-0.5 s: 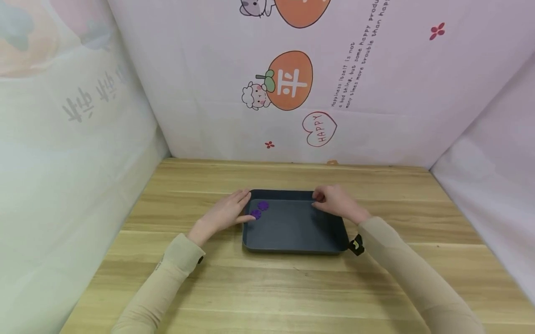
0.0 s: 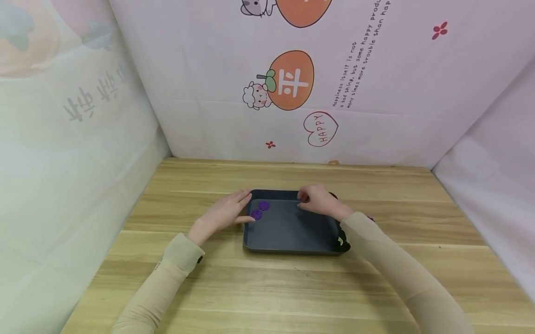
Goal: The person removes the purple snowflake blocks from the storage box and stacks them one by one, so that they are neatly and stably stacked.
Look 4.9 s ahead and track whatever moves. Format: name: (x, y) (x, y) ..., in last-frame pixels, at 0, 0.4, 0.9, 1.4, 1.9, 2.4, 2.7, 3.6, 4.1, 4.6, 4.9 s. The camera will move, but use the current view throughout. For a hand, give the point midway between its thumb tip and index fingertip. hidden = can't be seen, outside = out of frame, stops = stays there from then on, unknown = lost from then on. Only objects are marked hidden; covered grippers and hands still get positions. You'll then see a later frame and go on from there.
right hand: (304, 203) (292, 203) (281, 203) (273, 203) (271, 205) stops

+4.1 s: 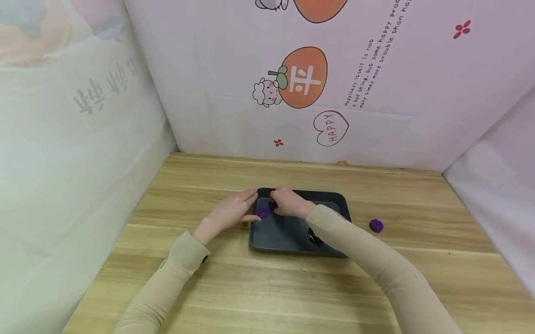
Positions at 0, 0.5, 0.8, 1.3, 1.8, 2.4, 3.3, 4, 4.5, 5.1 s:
purple snowflake block: (273, 205) (272, 205) (275, 205) (277, 206) (279, 209) (290, 210) (323, 202) (345, 205) (363, 212) (375, 220)
right hand: (278, 207) (278, 206) (279, 207) (280, 208) (285, 210) (296, 210) (330, 204) (353, 208) (370, 214) (382, 223)

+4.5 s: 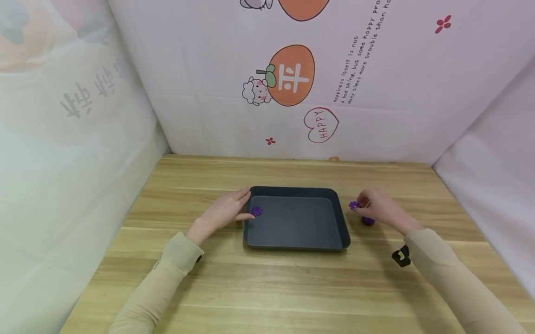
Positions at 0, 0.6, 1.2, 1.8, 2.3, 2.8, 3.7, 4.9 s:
purple snowflake block: (354, 206) (367, 213) (367, 217) stops
right hand: (361, 208) (374, 217) (375, 219) (373, 214) (361, 207) (348, 202) (314, 199) (284, 204)

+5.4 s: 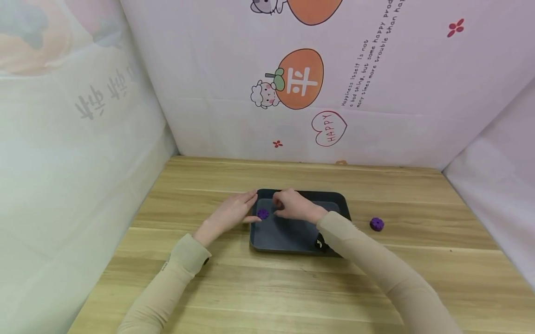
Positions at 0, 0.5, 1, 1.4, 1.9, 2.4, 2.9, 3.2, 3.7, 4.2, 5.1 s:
purple snowflake block: (262, 214) (262, 214) (262, 214) (262, 214) (262, 214) (261, 214) (264, 215) (271, 213) (285, 214) (301, 210) (329, 208)
right hand: (280, 210) (274, 212) (270, 212) (268, 213) (268, 213) (269, 215) (272, 215) (278, 214) (291, 214) (308, 212) (336, 210)

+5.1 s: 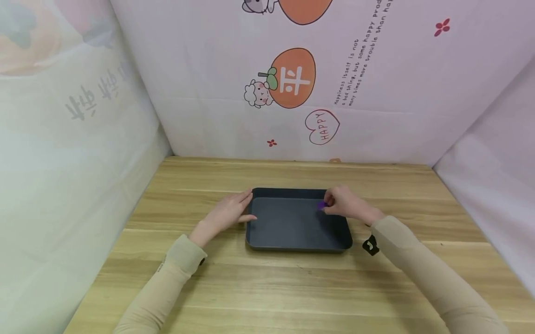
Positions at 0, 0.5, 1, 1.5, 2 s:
purple snowflake block: (323, 205) (339, 205) (357, 206) (368, 211) (369, 217)
right hand: (330, 207) (348, 207) (365, 209) (374, 215) (377, 218)

